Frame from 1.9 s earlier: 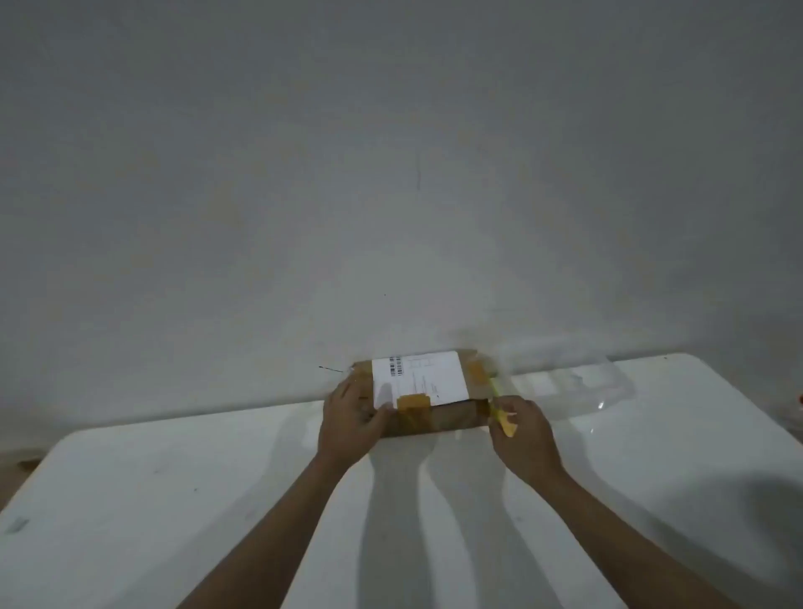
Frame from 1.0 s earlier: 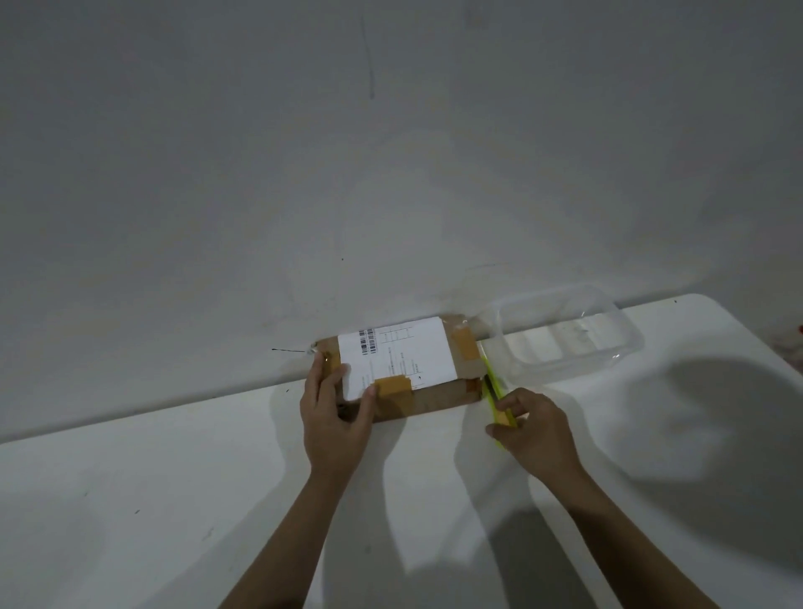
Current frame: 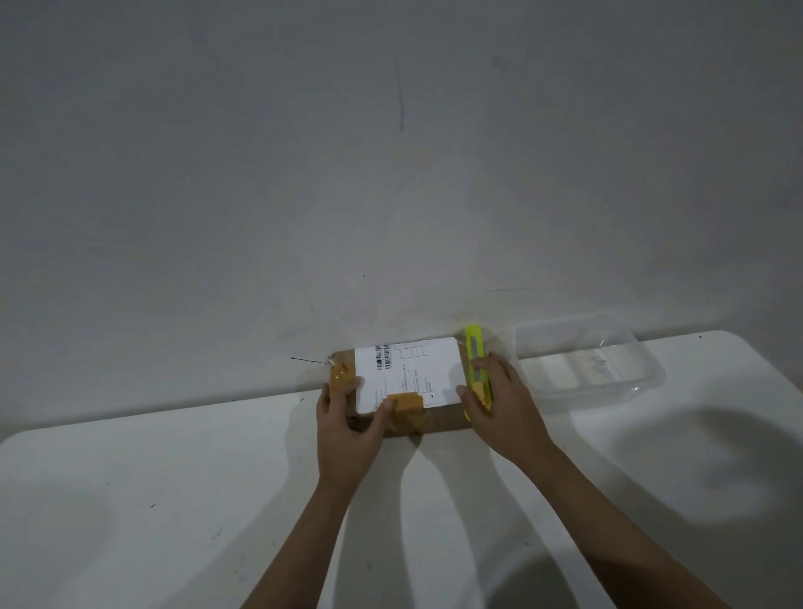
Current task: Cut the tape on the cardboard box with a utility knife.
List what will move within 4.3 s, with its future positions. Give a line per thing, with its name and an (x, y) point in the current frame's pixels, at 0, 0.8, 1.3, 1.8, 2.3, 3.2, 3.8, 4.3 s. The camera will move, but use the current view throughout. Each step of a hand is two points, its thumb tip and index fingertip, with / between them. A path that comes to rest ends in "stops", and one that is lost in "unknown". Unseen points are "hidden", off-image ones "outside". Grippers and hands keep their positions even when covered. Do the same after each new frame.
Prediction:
cardboard box with white label: (408, 383) (407, 501) (410, 556) (412, 584) (415, 578) (413, 570) (414, 568) (410, 560)
yellow utility knife: (477, 369) (498, 480) (570, 566) (583, 572) (571, 551) (587, 572) outside (627, 606)
left hand: (387, 405)/(363, 380) (382, 532)/(347, 492) (382, 599)/(342, 548) (487, 590)/(456, 505) (508, 577)/(481, 491) (501, 568)/(476, 487) (504, 566)/(476, 481) (461, 547)/(466, 472)
right hand: (461, 385)/(470, 362) (470, 511)/(486, 473) (553, 593)/(554, 544) (597, 593)/(584, 563) (582, 559)/(570, 535) (590, 574)/(574, 550) outside/(592, 604) outside/(625, 589)

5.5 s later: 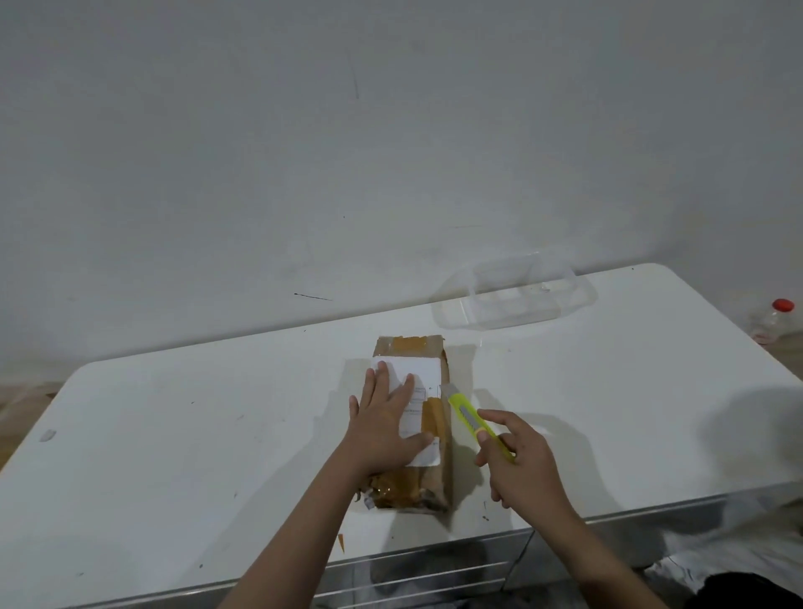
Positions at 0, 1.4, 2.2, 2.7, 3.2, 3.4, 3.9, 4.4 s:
cardboard box with white label: (409, 422) (409, 421) (411, 418) (416, 397) (418, 394) (420, 388) (424, 389) (429, 397)
yellow utility knife: (477, 424) (475, 449) (485, 456) (505, 422) (507, 414) (510, 417) (524, 420) (554, 412)
left hand: (433, 429)/(413, 368) (435, 427)/(425, 377) (435, 423)/(423, 374) (439, 420)/(427, 360) (437, 440)/(430, 373) (450, 429)/(432, 366) (471, 434)/(443, 376) (500, 423)/(460, 351)
right hand: (482, 430)/(475, 411) (479, 448)/(470, 436) (491, 454)/(484, 445) (514, 430)/(508, 415) (514, 420)/(508, 404) (518, 424)/(512, 408) (531, 427)/(526, 414) (557, 420)/(551, 401)

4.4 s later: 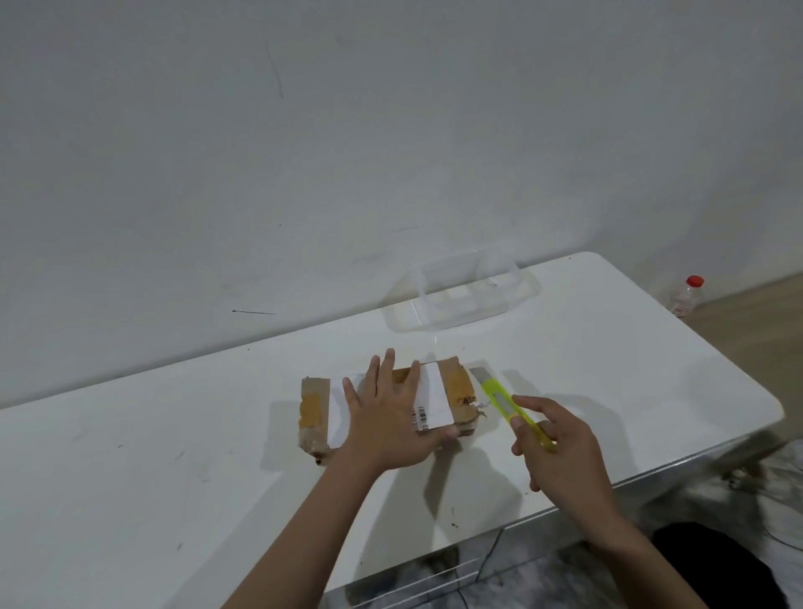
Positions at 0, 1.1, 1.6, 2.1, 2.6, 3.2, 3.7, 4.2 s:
yellow utility knife: (512, 409) (471, 383) (466, 386) (469, 391) (476, 397) (482, 401) (510, 389) (508, 392)
left hand: (461, 426)/(416, 356) (464, 424)/(413, 361) (464, 421)/(412, 361) (463, 421)/(412, 362) (463, 425)/(413, 363) (463, 424)/(412, 363) (461, 426)/(415, 361) (414, 402)/(382, 375)
right hand: (516, 417)/(508, 399) (492, 412)/(480, 395) (472, 403)/(472, 384) (483, 399)/(478, 383) (501, 394)/(487, 384) (509, 400)/(494, 391) (513, 394)/(510, 392) (520, 403)/(507, 382)

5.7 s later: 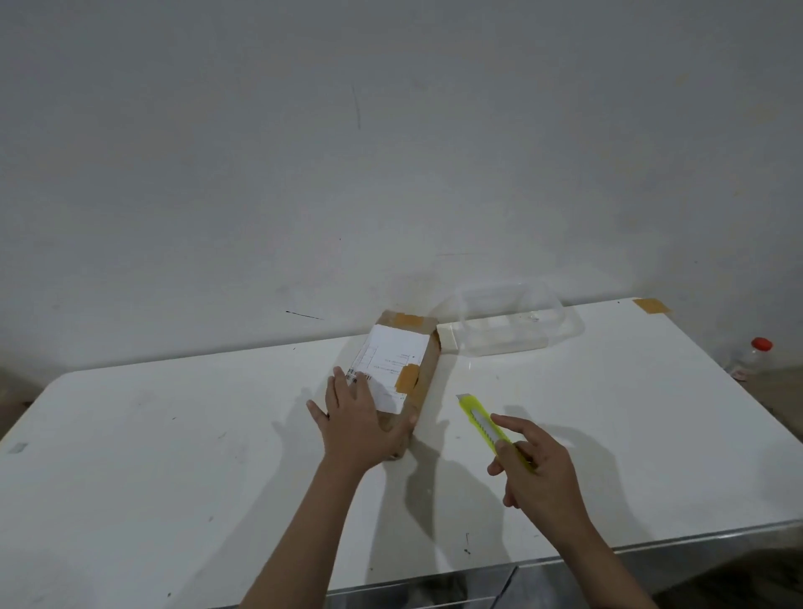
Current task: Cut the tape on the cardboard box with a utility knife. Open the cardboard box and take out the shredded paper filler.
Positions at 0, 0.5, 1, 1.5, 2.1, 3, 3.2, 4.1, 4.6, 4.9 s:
cardboard box with white label: (394, 377) (358, 396) (341, 384) (347, 367) (345, 369) (348, 366) (356, 373) (357, 364) stops
yellow utility knife: (489, 429) (476, 411) (446, 370) (454, 346) (439, 354) hidden hidden hidden hidden (435, 343)
left hand: (417, 412)/(361, 372) (330, 427)/(323, 373) (299, 416)/(303, 360) (304, 390)/(311, 342) (310, 391)/(307, 339) (330, 389)/(265, 349) (332, 400)/(262, 349) (335, 372)/(298, 333) (340, 365)/(310, 324) (343, 367)/(317, 344)
right hand: (500, 442)/(488, 418) (481, 420)/(474, 401) (453, 373)/(447, 359) (455, 359)/(456, 337) (443, 366)/(445, 354) (400, 356)/(398, 324) (403, 354)/(409, 319) (394, 338)/(396, 312) (384, 348)/(384, 322) (370, 354)/(372, 327)

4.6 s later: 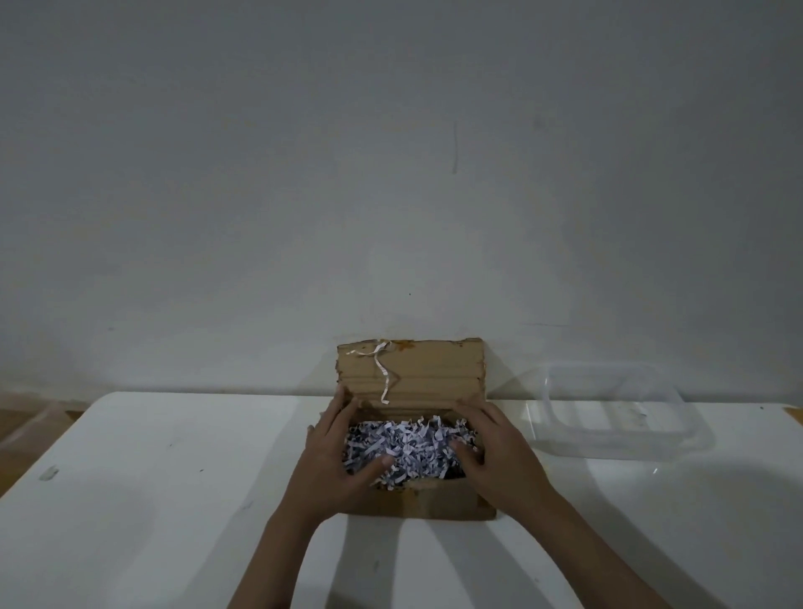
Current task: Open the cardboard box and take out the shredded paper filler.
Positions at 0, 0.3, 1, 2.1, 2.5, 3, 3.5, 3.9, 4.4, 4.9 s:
cardboard box with white label: (412, 446) (411, 447) (413, 447) (419, 488) (417, 479) stops
bunch of shredded paper filler: (409, 450) (409, 450) (409, 450) (409, 450) (408, 469) (409, 470) (407, 478) (407, 473) (410, 481) (415, 491)
left hand: (394, 455)/(363, 391) (396, 456)/(367, 416) (408, 493)/(370, 401) (412, 507)/(386, 426) (401, 477)/(381, 438) (403, 509)/(392, 463) (399, 519)/(390, 456) (402, 531)/(397, 459) (414, 532)/(401, 466) (417, 548)/(414, 471)
right hand: (449, 437)/(451, 401) (431, 442)/(436, 404) (426, 481)/(447, 404) (445, 474)/(454, 433) (438, 458)/(444, 422) (424, 496)/(429, 452) (415, 509)/(428, 455) (415, 501)/(421, 464) (417, 510)/(420, 458) (423, 527)/(417, 464)

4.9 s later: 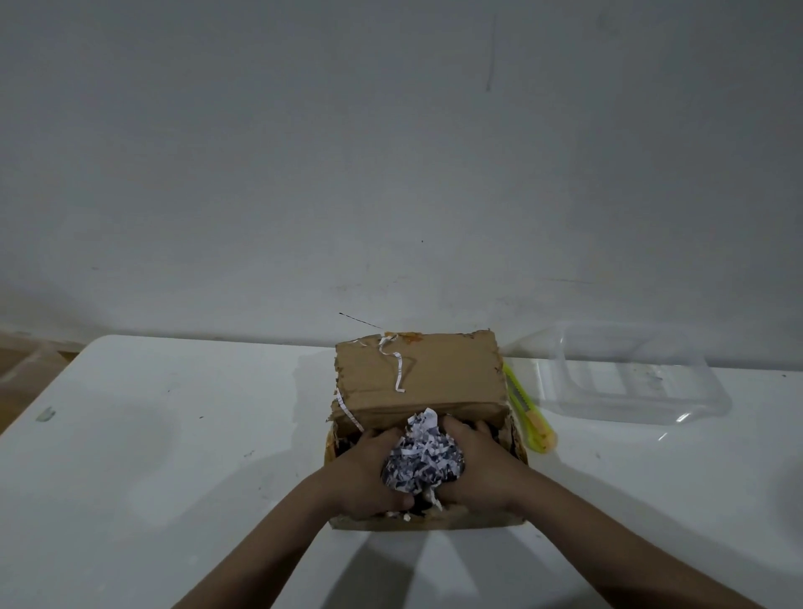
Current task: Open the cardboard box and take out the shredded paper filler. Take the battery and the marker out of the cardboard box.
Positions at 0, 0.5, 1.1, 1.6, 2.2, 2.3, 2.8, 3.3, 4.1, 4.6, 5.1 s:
cardboard box with white label: (422, 433) (422, 433) (422, 433) (422, 433) (422, 433) (422, 433) (422, 433) (422, 433) (422, 463) (428, 458) (430, 462)
bunch of shredded paper filler: (423, 456) (425, 455) (429, 393) (522, 379) (693, 514) (685, 524) (679, 530) (689, 511) stops
left hand: (419, 503)/(418, 428) (421, 505)/(419, 434) (419, 449)/(420, 372) (505, 440)/(514, 364) (699, 597)/(688, 515) (697, 607)/(685, 530) (677, 607)/(681, 496) (532, 504)/(551, 475) (397, 498)/(365, 409) (395, 509)/(364, 443) (386, 511)/(335, 438)
right hand: (426, 484)/(421, 421) (423, 504)/(422, 424) (419, 444)/(437, 364) (517, 435)/(547, 359) (708, 592)/(735, 504) (713, 604)/(738, 519) outside/(745, 514) (641, 503)/(615, 470) (474, 520)/(468, 509) (369, 462)/(371, 427) (351, 429)/(359, 435)

